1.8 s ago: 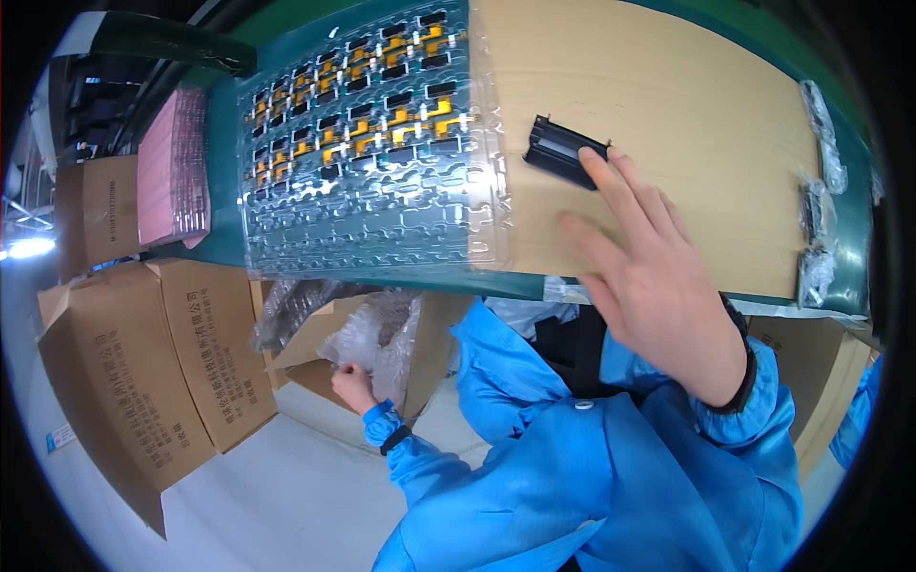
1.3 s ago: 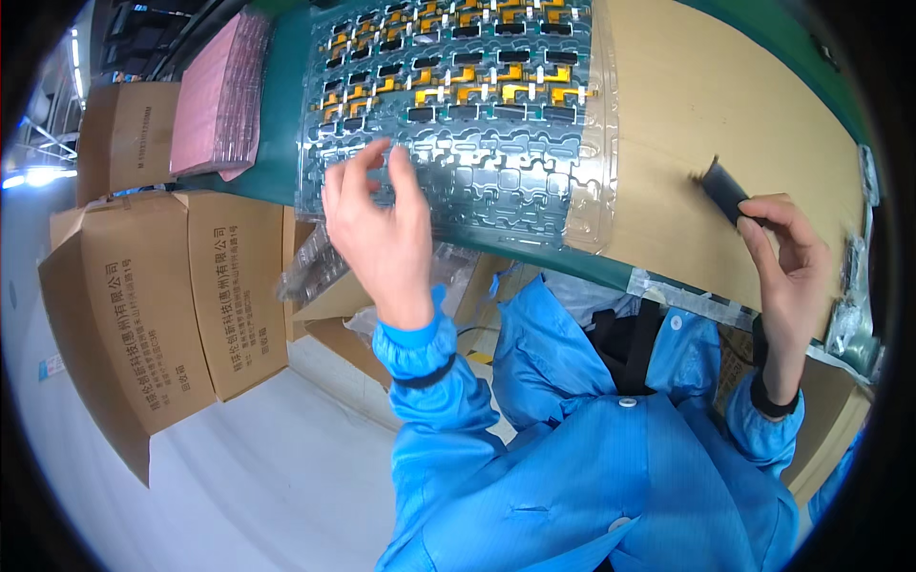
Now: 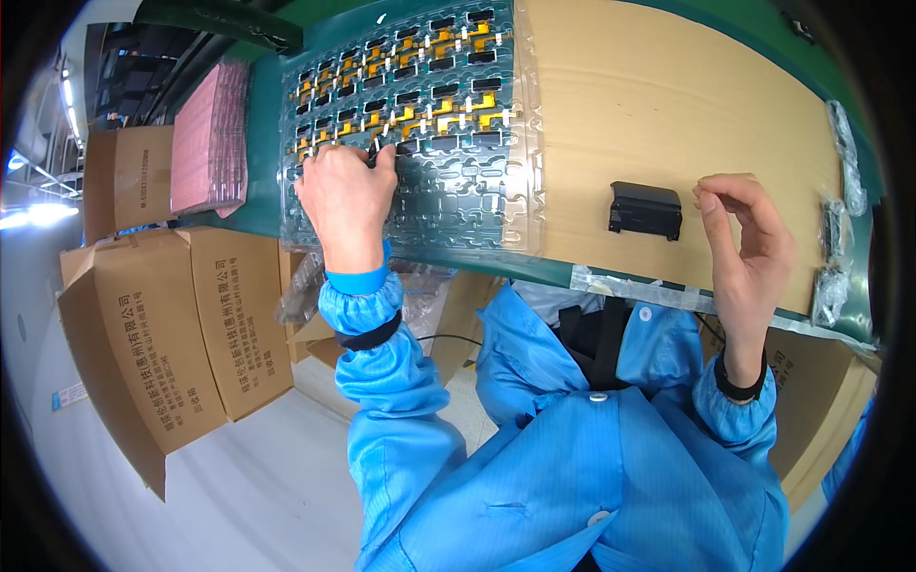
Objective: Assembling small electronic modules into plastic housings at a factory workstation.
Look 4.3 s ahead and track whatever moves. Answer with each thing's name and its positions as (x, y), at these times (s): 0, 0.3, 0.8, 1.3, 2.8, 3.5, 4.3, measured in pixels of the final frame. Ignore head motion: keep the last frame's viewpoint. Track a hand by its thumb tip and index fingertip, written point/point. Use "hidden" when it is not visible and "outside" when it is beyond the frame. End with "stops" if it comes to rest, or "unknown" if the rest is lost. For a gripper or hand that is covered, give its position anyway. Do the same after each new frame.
black plastic housing: (646, 210) (646, 210) (646, 210) (646, 210) (646, 210) (683, 217) (689, 230)
display module with orange flex cable: (375, 137) (357, 148) (608, 245) (614, 245) (594, 307) (668, 266) (672, 280)
left hand: (384, 156)/(361, 165) (367, 160)/(353, 161) (602, 271)/(607, 258) (596, 256)/(594, 235) (394, 316)/(383, 315) (648, 246)/(646, 191) (646, 260)/(653, 213)
right hand: (709, 200)/(707, 186) (711, 213)/(709, 199) (634, 236)/(621, 222) (636, 234)/(627, 224) (600, 283)/(587, 279) (681, 244)/(670, 249) (674, 255)/(670, 267)

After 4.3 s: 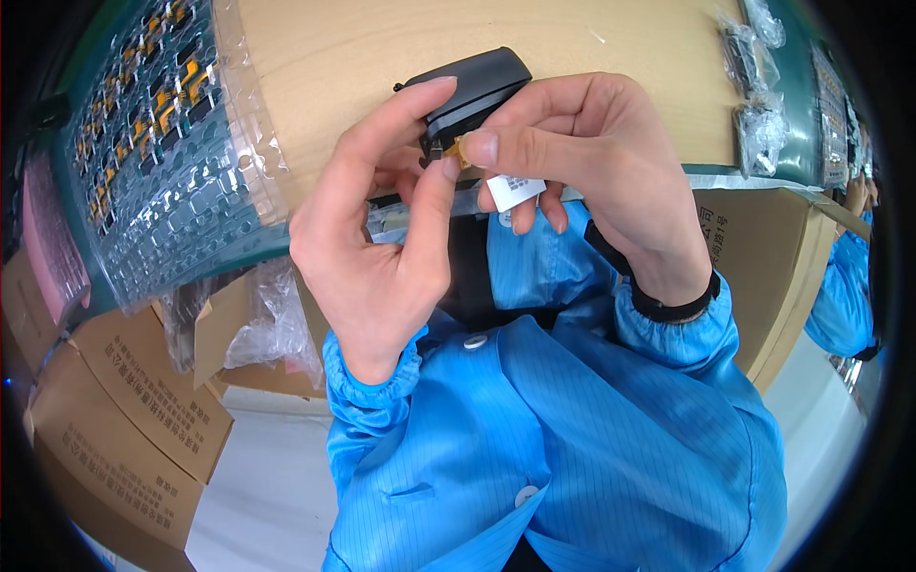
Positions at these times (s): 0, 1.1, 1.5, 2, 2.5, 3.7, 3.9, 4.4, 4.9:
black plastic housing: (472, 90) (447, 93) (464, 102) (453, 100) (407, 101) (420, 80) (417, 77) (400, 75) (404, 67)
display module with orange flex cable: (498, 174) (458, 144) (480, 138) (470, 142) (443, 140) (456, 149) (454, 149) (446, 156) (455, 150)
left hand: (443, 161)/(421, 90) (401, 165)/(375, 106) (410, 174)/(379, 108) (418, 181)/(370, 108) (348, 147)/(324, 78) (398, 150)/(372, 114) (404, 153)/(372, 119) (396, 157)/(359, 123) (402, 163)/(363, 134)
right hand: (475, 139)/(483, 158) (502, 144)/(539, 94) (457, 160)/(485, 110) (448, 148)/(476, 92) (514, 91)/(464, 94) (535, 83)/(481, 88) (532, 86)/(478, 90) (526, 93)/(479, 90) (540, 87)/(486, 84)

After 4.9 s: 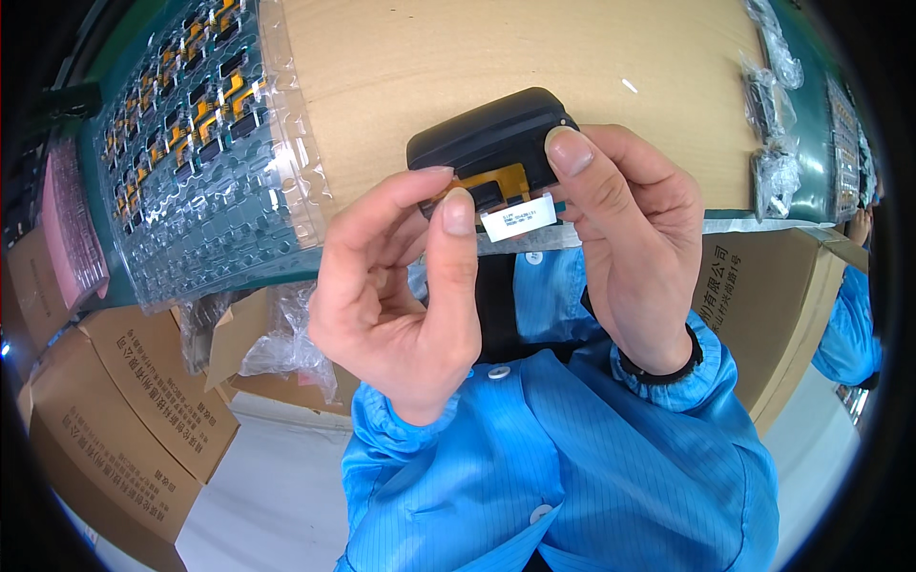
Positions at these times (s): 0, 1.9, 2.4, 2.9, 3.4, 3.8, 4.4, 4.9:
black plastic housing: (490, 140) (467, 147) (485, 145) (470, 146) (447, 137) (450, 119) (457, 104) (441, 125)
display module with orange flex cable: (505, 200) (481, 205) (502, 195) (481, 207) (458, 170) (466, 163) (493, 160) (463, 154)
left hand: (454, 205)/(420, 175) (416, 192)/(363, 150) (380, 192)/(370, 139) (404, 188)/(376, 146) (404, 160)/(376, 144) (440, 177)/(429, 172) (461, 158)/(466, 138) (266, 306)/(259, 302)
right hand: (586, 149)/(537, 139) (564, 158)/(515, 143) (582, 147)/(526, 133) (560, 156)/(516, 148) (491, 172)/(478, 187) (491, 164)/(484, 187) (484, 178)/(493, 178) (491, 169)/(497, 179)

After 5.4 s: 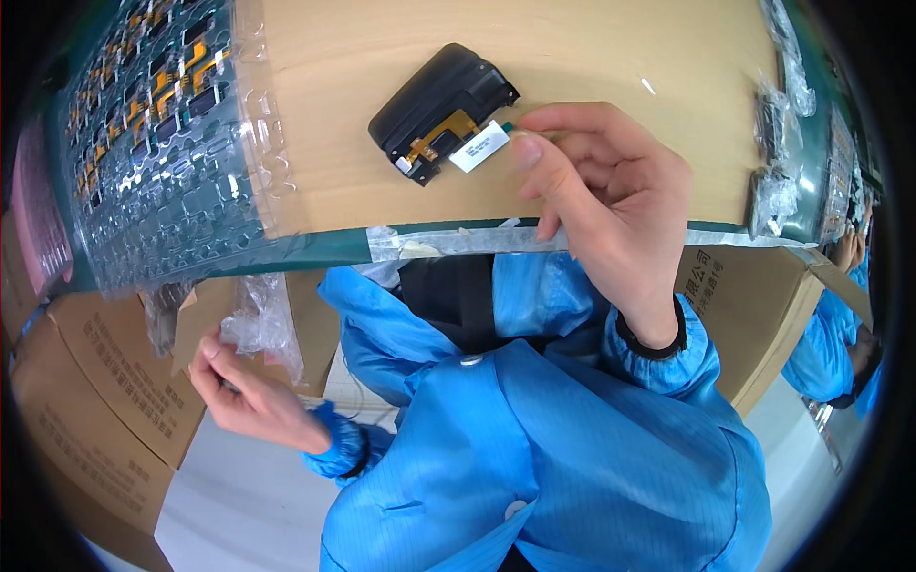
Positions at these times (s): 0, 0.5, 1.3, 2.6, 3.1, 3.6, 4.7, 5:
black plastic housing: (441, 107) (530, 142) (586, 176) (518, 88) hidden hidden hidden hidden
display module with orange flex cable: (465, 142) (527, 176) (594, 221) (512, 122) hidden hidden hidden hidden
black housing in clear bag: (781, 34) (781, 34) (781, 34) (781, 34) (781, 34) (778, 18) outside (660, 27)
left hand: (220, 336)/(206, 328) (416, 149)/(407, 102) (446, 216)/(394, 120) (453, 154)/(343, 121) (399, 164)/(330, 78) (325, 264)/(301, 238) outside outside
right hand: (525, 154)/(530, 130) (529, 207)/(512, 180) (539, 221)/(571, 172) (524, 140)/(517, 112) unknown

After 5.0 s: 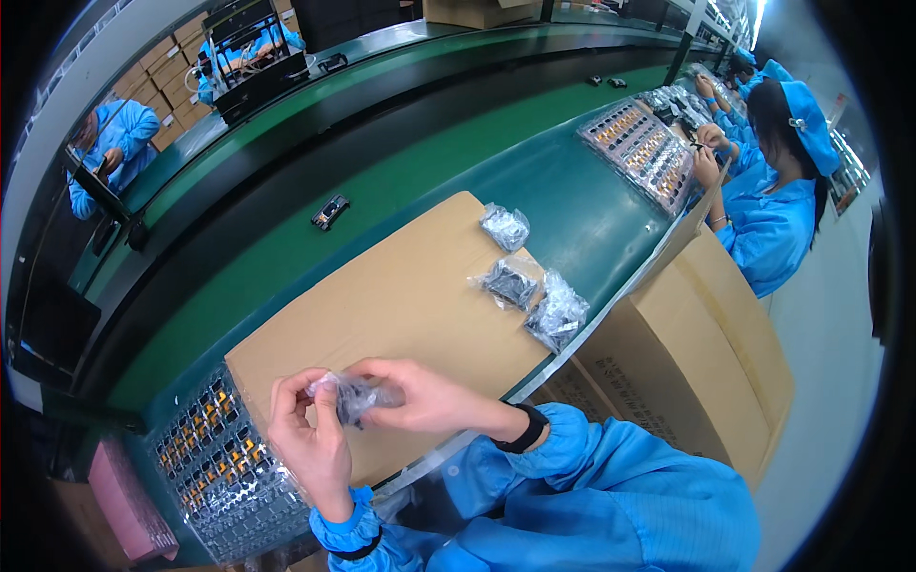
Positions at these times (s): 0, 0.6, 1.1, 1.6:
black housing in clear bag: (352, 396) (327, 375) (352, 375) (323, 394)
left hand: (320, 379)/(317, 375) (262, 367)/(271, 364) (363, 408)/(334, 385) (314, 380)/(289, 366)
right hand: (369, 414)/(345, 383) (390, 346)/(382, 348) (382, 339)/(367, 347) (406, 334)/(406, 316)

